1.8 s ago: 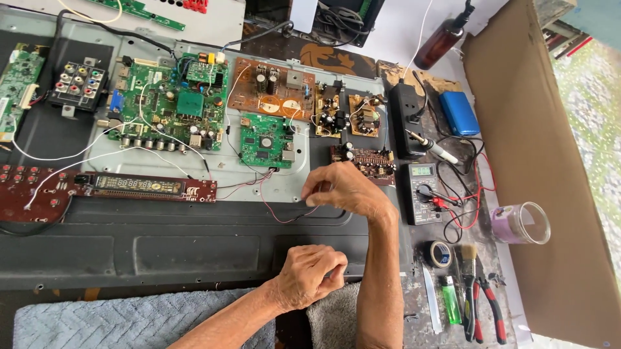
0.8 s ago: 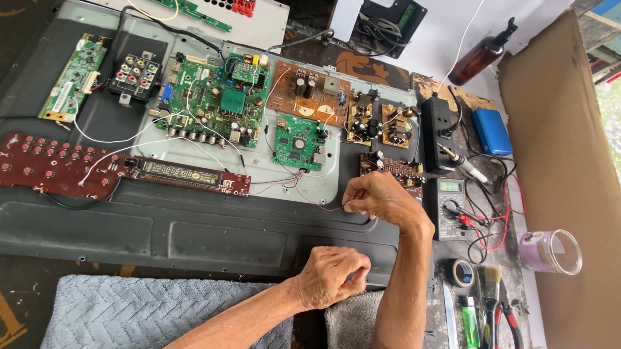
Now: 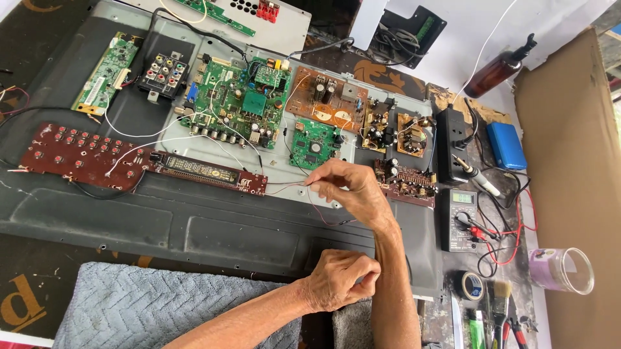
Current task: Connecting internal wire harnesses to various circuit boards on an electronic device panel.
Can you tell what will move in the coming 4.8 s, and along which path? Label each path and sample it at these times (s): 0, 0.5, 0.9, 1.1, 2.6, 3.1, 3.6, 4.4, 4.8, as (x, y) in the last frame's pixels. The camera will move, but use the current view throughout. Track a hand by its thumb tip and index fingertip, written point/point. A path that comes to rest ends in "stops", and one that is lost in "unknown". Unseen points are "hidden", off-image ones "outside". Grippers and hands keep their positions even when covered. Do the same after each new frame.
thin red and black wire: (328, 224) (328, 224) (332, 226) (352, 224) (339, 227) stops
short thin dark wire piece: hidden hidden hidden hidden hidden (300, 164) (316, 171) (297, 167) (298, 167)
left hand: (360, 268)/(368, 276) (366, 266)/(368, 276) (362, 253)/(362, 260) (367, 246)/(369, 248) outside (289, 170)/(287, 169) (305, 177)/(306, 172) (289, 166)/(291, 164) (296, 169)/(300, 164)
right hand: (312, 184)/(307, 183) (317, 179)/(307, 165) (335, 169)/(330, 154) (395, 153)/(398, 139) unknown

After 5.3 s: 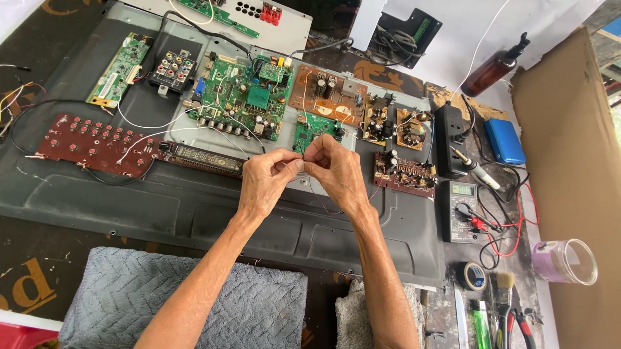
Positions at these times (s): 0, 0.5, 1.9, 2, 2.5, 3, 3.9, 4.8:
short thin dark wire piece: (303, 160) (303, 157) (322, 143) (329, 139) (339, 135) (348, 130) (326, 150) (321, 149)
left hand: (301, 163)/(303, 158) (302, 160)/(305, 160) (292, 159)/(307, 149) (292, 161)/(308, 152) (299, 166)/(305, 165) (297, 173)/(300, 174) (270, 150)/(284, 145) (277, 151)/(287, 150)
right hand: (299, 167)/(306, 159) (302, 156)/(307, 151) (322, 147)/(324, 145) (330, 141)/(332, 140) (346, 132)/(349, 135) (358, 128)/(358, 133) (329, 151)/(331, 146) (327, 152)/(325, 149)

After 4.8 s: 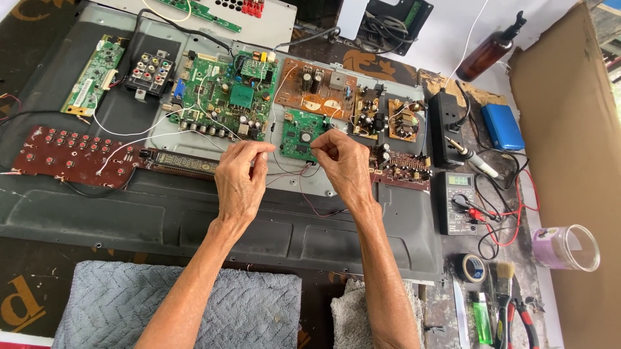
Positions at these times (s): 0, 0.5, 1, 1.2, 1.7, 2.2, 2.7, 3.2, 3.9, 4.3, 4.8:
short thin dark wire piece: (309, 147) (316, 146) (303, 152) (297, 152) (289, 149) hidden hidden hidden hidden (298, 142) (297, 146)
left hand: (262, 152)/(273, 150) (264, 155)/(269, 154) (269, 160)/(274, 155) (268, 160)/(275, 154) (266, 163)/(274, 155) (262, 165)/(273, 154) (261, 165)/(272, 155) (262, 165)/(274, 155) (265, 161)/(275, 153) stops
right hand: (316, 150)/(313, 147) (323, 148)/(321, 144) (309, 154)/(307, 152) (305, 156)/(303, 153) (296, 152)/(295, 150) (292, 154)/(289, 152) (292, 154)/(289, 153) (295, 152)/(291, 151) (295, 153)/(291, 151) (301, 144)/(298, 143) (303, 150)/(302, 147)

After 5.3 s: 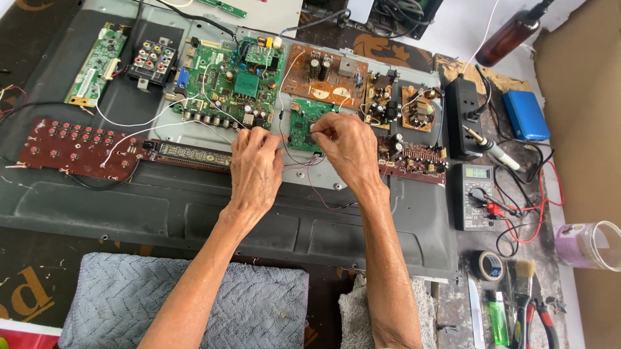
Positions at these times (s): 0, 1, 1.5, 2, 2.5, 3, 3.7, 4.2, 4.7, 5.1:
short thin dark wire piece: (309, 134) (295, 137) (288, 138) (288, 137) (286, 139) (288, 143) (294, 145) (292, 144) (295, 145) (296, 152)
left hand: (279, 151)/(283, 142) (278, 154)/(281, 146) (277, 150)/(284, 144) (279, 145)/(284, 144) (282, 147)/(284, 147) (287, 148)/(288, 149) (289, 149)/(290, 148) (289, 150)/(291, 149) (287, 152)/(286, 154) (287, 154)/(287, 155)
right hand: (316, 137)/(313, 136) (293, 141)/(291, 136) (293, 140)/(291, 135) (290, 136)/(291, 133) (290, 140)/(287, 135) (293, 141)/(288, 133) (308, 147)/(307, 147) (306, 146)/(301, 144) (306, 136)/(306, 142) (305, 153)/(306, 151)

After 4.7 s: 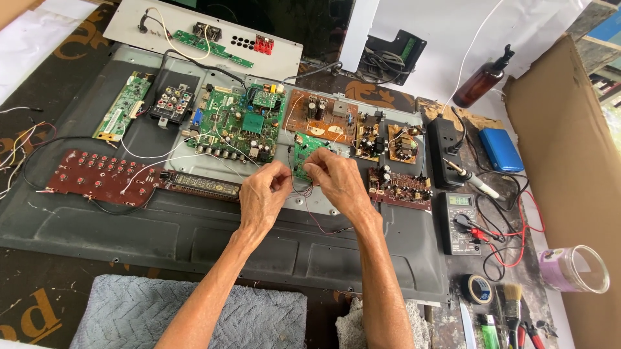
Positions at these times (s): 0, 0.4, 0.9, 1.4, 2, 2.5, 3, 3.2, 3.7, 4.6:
right hand: (306, 166)/(306, 171) (305, 180)/(306, 178) (306, 180)/(302, 176) (301, 187)/(301, 176) (307, 181)/(307, 169) (307, 180)/(307, 170) (303, 180)/(305, 171) (302, 179)/(303, 171) (300, 172)/(305, 171) (299, 172)/(294, 167)

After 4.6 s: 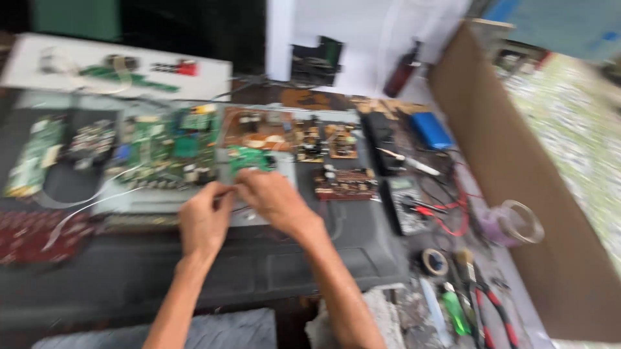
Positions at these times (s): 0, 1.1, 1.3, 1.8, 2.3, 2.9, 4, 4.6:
right hand: (241, 189)/(237, 184) (248, 193)/(230, 192) (244, 192)/(230, 190) (240, 193)/(232, 188) (239, 197)/(234, 189) (241, 201)/(236, 189) (240, 195)/(241, 191) (236, 197)/(240, 194)

